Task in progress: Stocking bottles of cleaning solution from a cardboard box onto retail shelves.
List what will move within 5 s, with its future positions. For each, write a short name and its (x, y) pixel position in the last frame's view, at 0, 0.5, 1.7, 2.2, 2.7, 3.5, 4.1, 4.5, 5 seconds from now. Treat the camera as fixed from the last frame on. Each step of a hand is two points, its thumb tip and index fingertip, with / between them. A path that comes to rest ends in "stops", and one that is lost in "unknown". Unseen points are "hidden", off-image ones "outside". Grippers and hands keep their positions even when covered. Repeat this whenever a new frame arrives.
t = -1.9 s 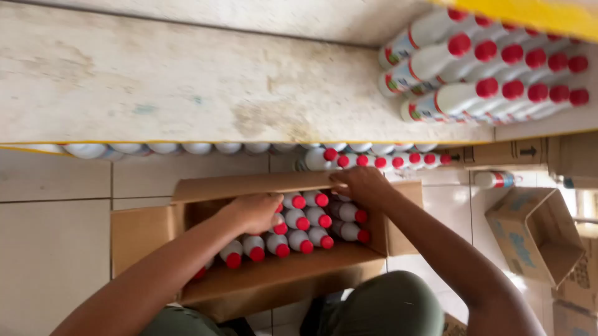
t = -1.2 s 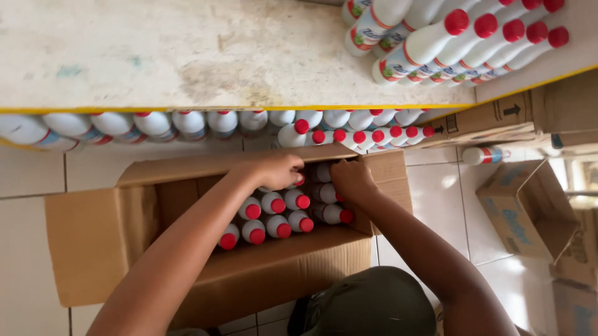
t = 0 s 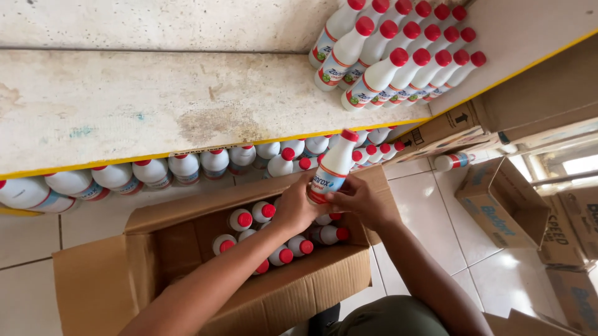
white bleach bottle with red cap: (332, 169) (337, 157) (346, 78) (348, 75) (336, 78) stops
white bleach bottle with red cap: (325, 218) (325, 218) (325, 218) (325, 218) (325, 218) (315, 218) (330, 192) (322, 178) (325, 132)
left hand: (337, 212)/(319, 181) (323, 172)/(321, 160) (333, 105)/(330, 85) (333, 110)/(329, 82) (320, 170)/(321, 166) (308, 210)/(312, 205) (324, 215)/(325, 192) (317, 205)/(324, 179) (314, 165)/(312, 138)
right hand: (330, 196)/(326, 181) (336, 181)/(336, 156) (343, 102)/(354, 92) (344, 103)/(353, 94) (337, 175)/(334, 167) (327, 218)/(327, 219) (344, 175)/(342, 149) (334, 209)/(322, 184) (307, 162)/(320, 139)

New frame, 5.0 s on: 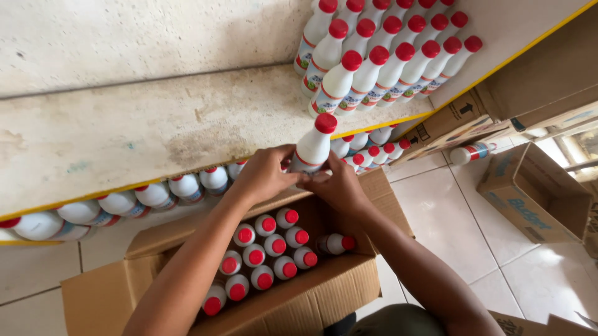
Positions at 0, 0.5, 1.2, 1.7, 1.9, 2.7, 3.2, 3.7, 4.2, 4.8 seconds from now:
white bleach bottle with red cap: (311, 150) (276, 50) (272, 26) (271, 28) (275, 73) stops
white bleach bottle with red cap: (335, 244) (335, 244) (335, 244) (335, 244) (335, 244) (324, 251) (328, 250) (323, 217) (301, 165) (281, 63)
left hand: (306, 184)/(304, 156) (279, 80)/(268, 51) (274, 62)/(255, 39) (274, 66)/(258, 46) (271, 113)/(244, 82) (299, 251)/(298, 239) (298, 264)/(304, 242) (305, 236)/(312, 225) (284, 195)/(286, 174) (271, 94)/(263, 70)
right hand: (300, 181)/(313, 155) (277, 102)/(292, 72) (271, 93)/(278, 64) (272, 100)/(279, 68) (292, 146)/(281, 133) (334, 255)/(333, 256) (347, 243)/(340, 238) (341, 208)/(331, 184) (299, 202)/(303, 161) (271, 95)/(293, 63)

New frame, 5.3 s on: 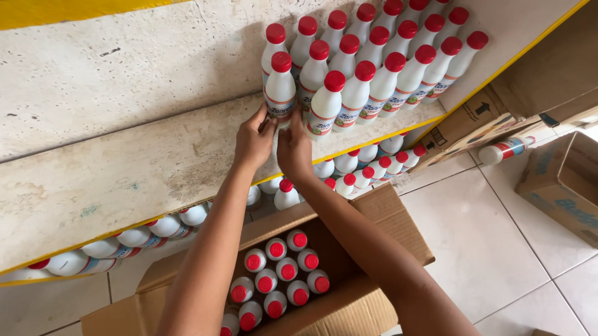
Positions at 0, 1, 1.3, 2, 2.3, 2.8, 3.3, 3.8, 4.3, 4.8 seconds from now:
white bleach bottle with red cap: (279, 89) (274, 137) stops
white bleach bottle with red cap: (241, 289) (241, 289) (240, 295) (239, 306) (236, 305) (224, 304) (255, 232) (270, 162) (287, 126) (288, 122)
left hand: (275, 120)/(268, 99) (276, 273)/(275, 264) (268, 286)/(269, 267) (238, 322)/(234, 314) (243, 316)/(242, 293) (231, 294)/(224, 274) (256, 269)/(253, 221) (284, 192)/(263, 162) (300, 148)/(278, 122) (301, 144)/(274, 117)
right hand: (284, 131)/(300, 98) (320, 258)/(311, 254) (318, 286)/(303, 265) (344, 298)/(334, 284) (296, 287)/(283, 270) (261, 315)/(248, 276) (268, 268)/(261, 228) (284, 195)/(297, 177) (295, 178)/(301, 149) (292, 175)/(303, 144)

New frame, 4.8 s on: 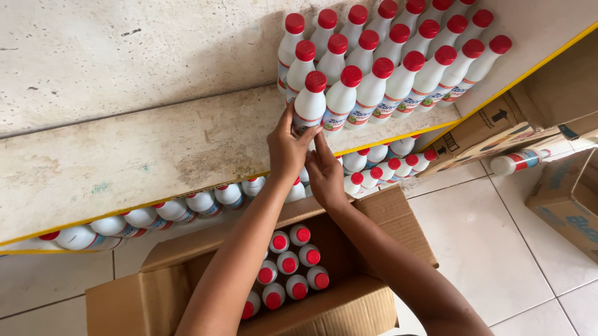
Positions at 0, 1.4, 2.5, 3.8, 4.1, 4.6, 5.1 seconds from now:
white bleach bottle with red cap: (249, 305) (219, 321) (239, 250) (258, 73) (264, 55) (261, 60) (259, 69)
left hand: (320, 126)/(295, 99) (218, 330)/(221, 321) (236, 273)/(245, 236) (267, 102)/(250, 70) (264, 88)/(251, 62) (272, 94)/(254, 74) (246, 266)/(244, 262)
right hand: (307, 157)/(319, 128) (254, 292)/(245, 288) (258, 286)/(242, 249) (271, 117)/(277, 81) (271, 117)/(277, 82) (271, 124)/(282, 86) (276, 239)/(266, 230)

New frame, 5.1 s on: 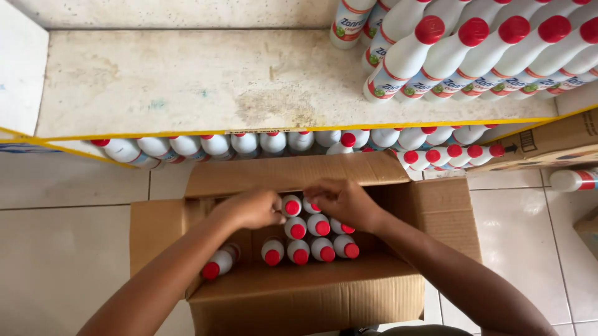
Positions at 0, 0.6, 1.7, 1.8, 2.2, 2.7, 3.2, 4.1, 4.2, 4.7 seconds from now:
white bleach bottle with red cap: (291, 205) (289, 209) (316, 171) (325, 151) (347, 83) (335, 70) (359, 20) (357, 29) stops
left hand: (283, 219)/(280, 215) (283, 218)/(284, 196) (318, 193)/(304, 163) (326, 175)/(310, 144) (324, 106)/(319, 85) (333, 101)/(323, 62) (358, 51)/(342, 18) (316, 114)/(313, 107) (302, 174)/(295, 171) (284, 240)/(290, 226)
right hand: (317, 200)/(309, 189) (309, 221)/(295, 203) (320, 196)/(335, 148) (327, 179)/(343, 127) (347, 118)/(370, 62) (338, 112)/(349, 72) (345, 87)/(354, 48) (340, 133)/(338, 108) (324, 165)/(316, 154) (309, 239)/(297, 216)

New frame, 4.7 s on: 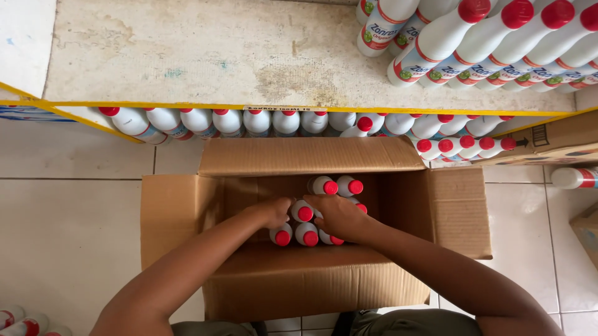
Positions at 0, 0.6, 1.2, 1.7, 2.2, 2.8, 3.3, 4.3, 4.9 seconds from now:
white bleach bottle with red cap: (301, 211) (310, 205) (351, 150) (390, 122) (400, 41) (404, 27) (396, 46) stops
white bleach bottle with red cap: (323, 186) (323, 186) (323, 186) (323, 186) (323, 186) (323, 186) (323, 186) (318, 197) (321, 205)
left hand: (289, 221)/(295, 207) (304, 226)/(312, 197) (343, 181)/(323, 142) (358, 152)/(367, 101) (380, 77)/(372, 34) (386, 67)/(376, 23) (353, 129)/(347, 121) (301, 223)/(308, 185) (309, 235)/(317, 202)
right hand: (318, 221)/(307, 199) (320, 209)/(317, 189) (333, 189)/(340, 148) (359, 157)/(359, 120) (372, 111)/(387, 79) (373, 101)/(391, 67) (378, 148)/(373, 137) (330, 204)/(325, 191) (346, 214)/(335, 179)

